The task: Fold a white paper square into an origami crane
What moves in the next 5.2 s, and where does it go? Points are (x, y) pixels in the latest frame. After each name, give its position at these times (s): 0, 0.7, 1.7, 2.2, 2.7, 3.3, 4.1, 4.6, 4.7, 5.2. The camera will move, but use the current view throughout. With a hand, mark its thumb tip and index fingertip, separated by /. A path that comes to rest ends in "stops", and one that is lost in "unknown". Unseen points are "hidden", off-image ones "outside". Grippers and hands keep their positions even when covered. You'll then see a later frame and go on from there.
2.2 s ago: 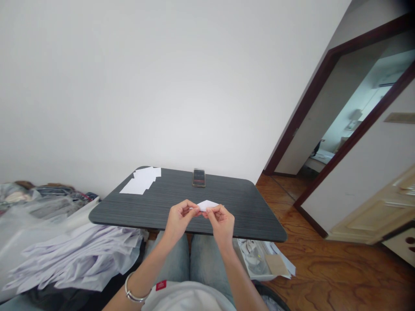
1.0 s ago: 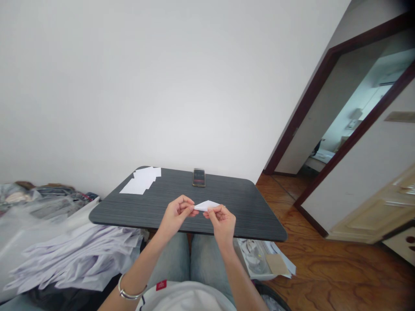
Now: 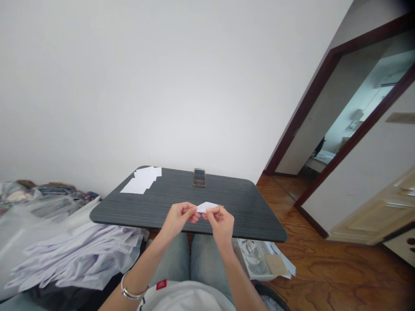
right hand: (207, 210)/(209, 215) (207, 209)/(210, 214) (208, 209)/(210, 213) (208, 208)/(211, 213) (207, 208)/(210, 213) (208, 208)/(211, 213) (205, 210)/(208, 216) (207, 209)/(212, 207) stops

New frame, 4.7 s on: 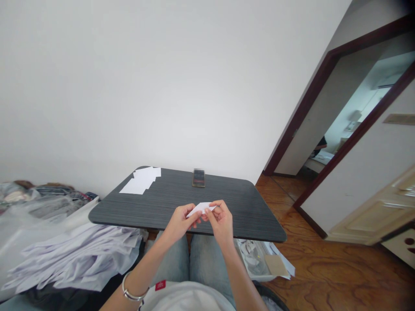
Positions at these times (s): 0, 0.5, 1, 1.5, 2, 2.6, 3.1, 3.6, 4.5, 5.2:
left hand: (203, 212)/(200, 220) (203, 212)/(199, 219) (205, 212)/(202, 219) (202, 215)/(202, 221) (198, 217)/(198, 224) (194, 214)/(199, 219) (203, 212)/(200, 211) (199, 218)/(203, 212) (199, 213)/(198, 210) (196, 211)/(193, 211)
right hand: (205, 209)/(210, 207) (208, 210)/(211, 207) (206, 211)/(210, 208) (206, 212)/(211, 208) (208, 210)/(214, 207) (208, 210)/(214, 206) (204, 211)/(212, 212) (207, 213)/(213, 211) (201, 214)/(202, 217) (201, 215)/(203, 214)

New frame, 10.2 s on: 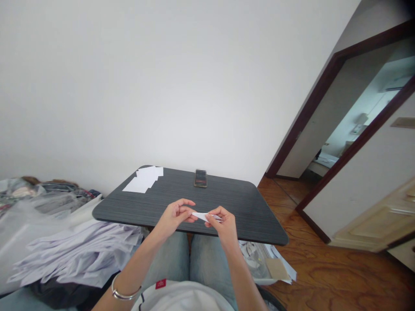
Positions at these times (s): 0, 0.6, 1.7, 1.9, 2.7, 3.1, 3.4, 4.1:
left hand: (196, 211)/(195, 205) (200, 215)/(198, 220) (201, 214)/(198, 218) (200, 214)/(198, 218) (201, 216)/(198, 221) (202, 218)/(199, 222) (199, 216)/(196, 220) (192, 214)/(195, 212)
right hand: (205, 215)/(209, 217) (202, 216)/(206, 219) (205, 212)/(200, 218) (203, 214)/(201, 219) (204, 214)/(201, 220) (203, 216)/(203, 222) (206, 213)/(206, 218) (208, 213)/(208, 218)

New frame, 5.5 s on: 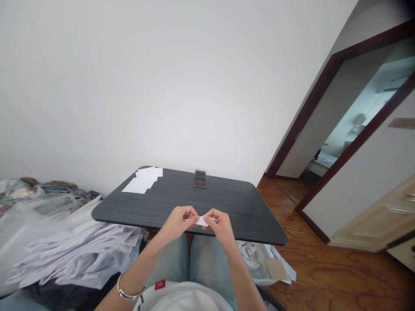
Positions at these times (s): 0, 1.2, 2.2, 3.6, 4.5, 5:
folded white origami paper: (202, 221) (200, 213) (197, 216) (201, 215) stops
left hand: (201, 217)/(198, 222) (197, 209)/(195, 209) (197, 209)/(197, 205) (202, 216)/(202, 215) (202, 219)/(202, 218) (202, 217)/(204, 219)

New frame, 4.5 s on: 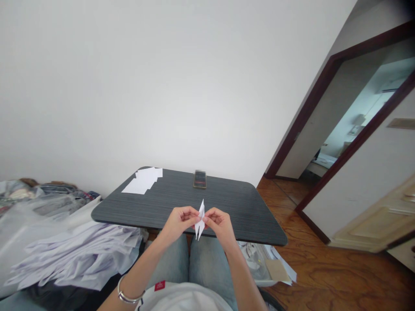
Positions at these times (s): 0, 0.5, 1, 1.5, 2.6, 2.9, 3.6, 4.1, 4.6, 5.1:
folded white origami paper: (200, 219) (201, 217) (201, 216) (201, 214) (201, 211) (202, 206) (201, 211) (200, 219) stops
left hand: (202, 219)/(202, 219) (202, 218)/(204, 219) (202, 217)/(202, 219) (202, 218)/(198, 217) (198, 212)/(200, 213) (201, 214)/(202, 212) (201, 213)/(200, 211) (201, 213)/(202, 214) (199, 212)/(199, 215) (198, 212)/(202, 213)

